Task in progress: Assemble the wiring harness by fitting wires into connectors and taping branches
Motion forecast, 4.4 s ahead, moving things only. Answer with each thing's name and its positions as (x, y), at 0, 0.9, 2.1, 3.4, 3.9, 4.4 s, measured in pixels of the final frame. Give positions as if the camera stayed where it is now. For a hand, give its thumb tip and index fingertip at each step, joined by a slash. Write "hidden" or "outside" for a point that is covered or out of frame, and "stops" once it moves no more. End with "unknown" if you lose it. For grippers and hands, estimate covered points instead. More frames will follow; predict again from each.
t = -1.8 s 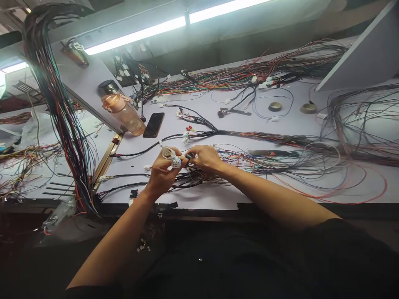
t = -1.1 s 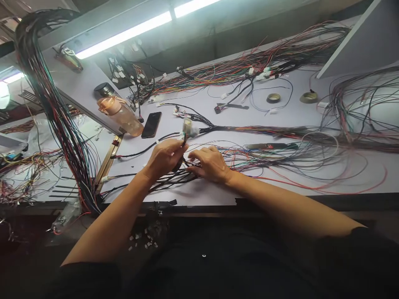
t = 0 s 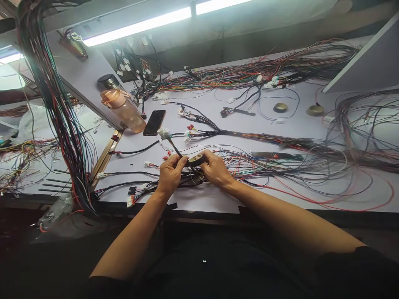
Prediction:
roll of black tape: (196, 159) hidden (244, 120) stops
left hand: (187, 158)/(188, 164) (188, 164)/(189, 169) (181, 162)/(182, 158) (197, 180)/(193, 164) (192, 175)/(188, 164) (164, 145)/(161, 147)
right hand: (201, 161)/(198, 157) (192, 166)/(195, 166) (186, 173)/(190, 174) (202, 189)/(197, 168) (201, 183)/(196, 169) (201, 183)/(196, 169)

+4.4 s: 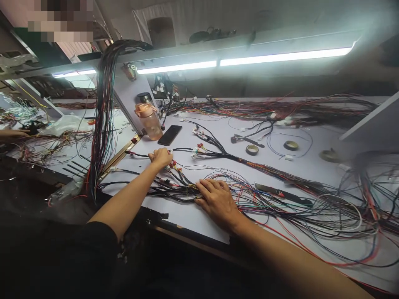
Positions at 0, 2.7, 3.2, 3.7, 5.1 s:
thin wire lead with white plug: hidden hidden hidden (262, 88) (169, 188)
left hand: (173, 155)/(170, 156) (211, 181)/(209, 181) (211, 177)/(211, 177) (160, 165)/(159, 167) (173, 190)/(175, 191)

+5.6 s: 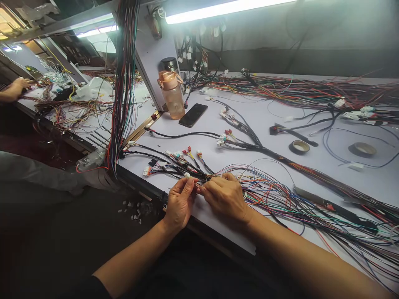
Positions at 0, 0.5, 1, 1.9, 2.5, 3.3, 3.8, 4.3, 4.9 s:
thin wire lead with white plug: (189, 176) (188, 177) (196, 174) (185, 231) (198, 216) (198, 217) (331, 216) (260, 240) (272, 273)
left hand: (192, 180)/(194, 180) (193, 181)/(196, 180) (192, 178)/(199, 173) (208, 169)/(212, 167) (219, 168)/(218, 169) (208, 145)/(208, 150) (208, 147)/(208, 150) (206, 144)/(208, 149) (241, 185)/(240, 153)
right hand: (201, 188)/(207, 192) (201, 187)/(206, 191) (207, 182)/(206, 185) (206, 247)/(207, 243) (214, 229)/(214, 224) (218, 232)/(215, 225) (366, 235)/(360, 224) (285, 255)/(285, 258) (290, 264)/(294, 268)

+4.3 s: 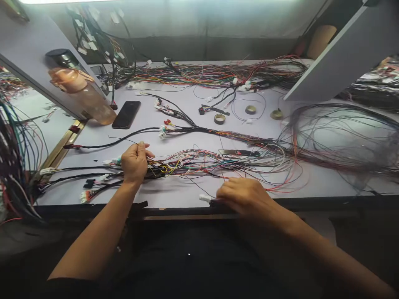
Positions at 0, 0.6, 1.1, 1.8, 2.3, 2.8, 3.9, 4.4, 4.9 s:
thin wire lead with white plug: (206, 198) (217, 214) (224, 204) (222, 192) (222, 211) hidden (228, 187) (237, 201) (219, 169)
left hand: (143, 143)/(150, 147) (181, 166)/(167, 141) (215, 157)/(214, 159) (217, 158)/(215, 160) (221, 159)/(217, 160) (216, 157)/(217, 157) (222, 163)/(224, 159) (221, 157)/(223, 156) (207, 172)/(216, 176)
right hand: (219, 198)/(221, 199) (224, 201)/(229, 202) (231, 194)/(233, 196) (232, 178)/(226, 174) (229, 191)/(221, 188) unknown

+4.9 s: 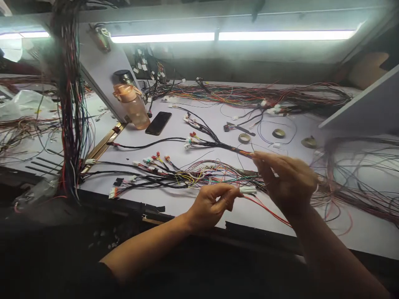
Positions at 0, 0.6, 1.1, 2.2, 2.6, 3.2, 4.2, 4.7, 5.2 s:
thin wire lead with white plug: (247, 190) (195, 164) (193, 157) (160, 177) (170, 171) (192, 162) (189, 149) (350, 41) (153, 158)
left hand: (234, 191)/(242, 197) (137, 180)/(136, 176) (139, 192)/(142, 192) (152, 172)/(155, 173) (148, 173)/(152, 173) (162, 187)/(168, 188) (166, 185)/(171, 188) (165, 182)/(169, 185) (160, 164)/(158, 163)
right hand: (257, 163)/(255, 153) (208, 165)/(208, 165) (186, 168)/(190, 172) (163, 181)/(167, 184) (174, 174)/(172, 175) (195, 215)/(196, 216) (193, 155)/(194, 158) (335, 66)/(312, 93) (154, 167)/(157, 171)

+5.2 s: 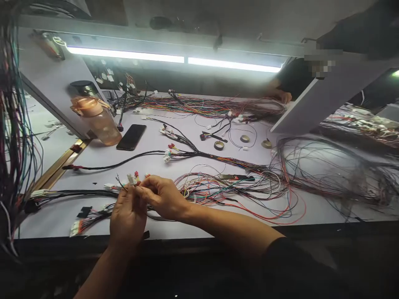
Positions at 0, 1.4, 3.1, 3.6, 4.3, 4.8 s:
thin wire lead with white plug: (132, 180) (146, 165) (152, 167) (149, 164) (157, 162) (166, 163)
left hand: (140, 186)/(138, 185) (145, 160)/(149, 163) (155, 160)/(154, 160) (159, 156)/(157, 156) (168, 162)/(168, 159) (171, 163)/(174, 164)
right hand: (134, 191)/(138, 194) (190, 140)/(190, 143) unknown

